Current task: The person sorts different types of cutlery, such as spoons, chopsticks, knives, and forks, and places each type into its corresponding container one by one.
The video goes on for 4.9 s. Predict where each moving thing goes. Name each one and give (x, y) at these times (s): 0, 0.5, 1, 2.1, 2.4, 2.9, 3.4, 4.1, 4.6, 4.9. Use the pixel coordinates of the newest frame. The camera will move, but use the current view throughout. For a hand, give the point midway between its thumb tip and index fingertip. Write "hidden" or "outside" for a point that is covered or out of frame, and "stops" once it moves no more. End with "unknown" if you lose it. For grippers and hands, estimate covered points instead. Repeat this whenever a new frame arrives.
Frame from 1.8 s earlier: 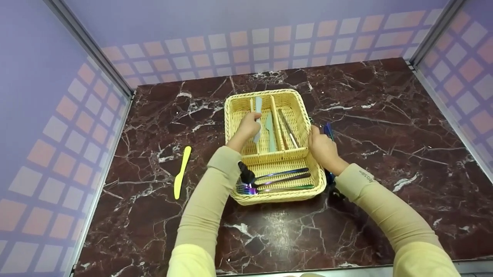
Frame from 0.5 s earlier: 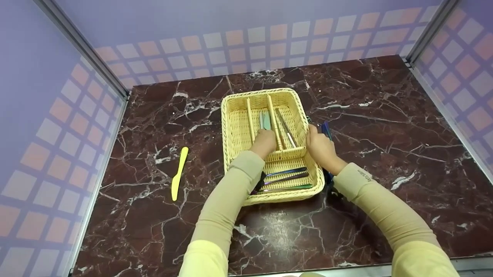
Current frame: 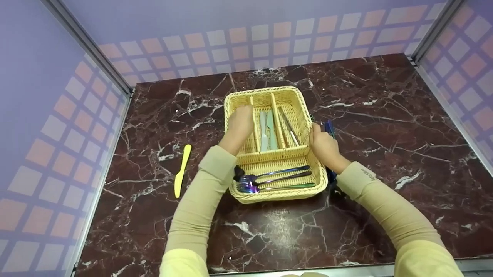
yellow plastic knife: (183, 170) (182, 168) (181, 167) (198, 145) (225, 128) (263, 123) (271, 129) (267, 129) stops
left hand: (246, 115) (189, 142) (178, 163) (199, 136) (226, 118) (260, 119) (269, 124) (268, 132) (224, 122) (225, 125)

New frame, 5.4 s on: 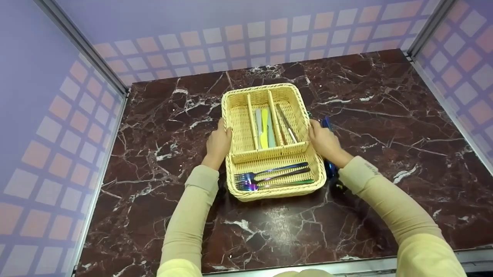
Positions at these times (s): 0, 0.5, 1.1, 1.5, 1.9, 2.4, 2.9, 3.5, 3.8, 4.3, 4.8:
iridescent purple spoon: (332, 136) (334, 142) (335, 143) (332, 127) (271, 102) (235, 118) (237, 124) (236, 130) stops
right hand: (307, 121) (336, 147) (338, 150) (332, 133) (272, 109) (236, 125) (235, 133) (251, 110) (314, 101) (325, 151) (325, 142)

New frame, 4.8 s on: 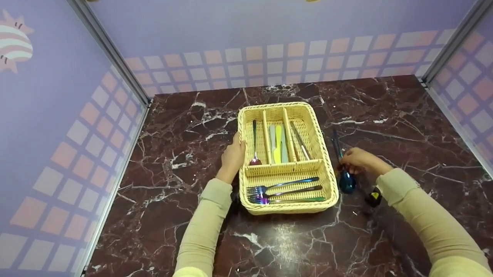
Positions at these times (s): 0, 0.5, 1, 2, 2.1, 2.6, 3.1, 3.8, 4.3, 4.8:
metallic blue spoon: (341, 162) (304, 125) (257, 139) (255, 143) stops
iridescent gold-green spoon: hidden hidden hidden hidden hidden hidden hidden (330, 155) (333, 153) (313, 118)
right hand: (338, 161) (298, 120) (257, 139) (247, 148) (247, 146) (311, 102) (328, 155) (328, 163) (334, 159) (315, 126)

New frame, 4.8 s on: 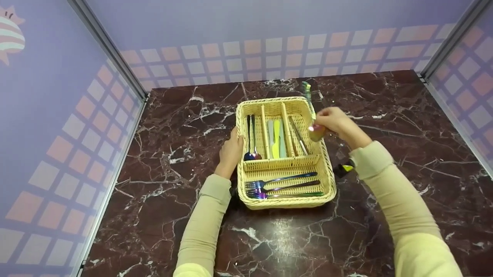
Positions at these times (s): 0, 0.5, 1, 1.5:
iridescent gold-green spoon: (312, 112) (263, 116) (251, 117) hidden
right hand: (313, 121) (267, 124) (257, 132) unknown

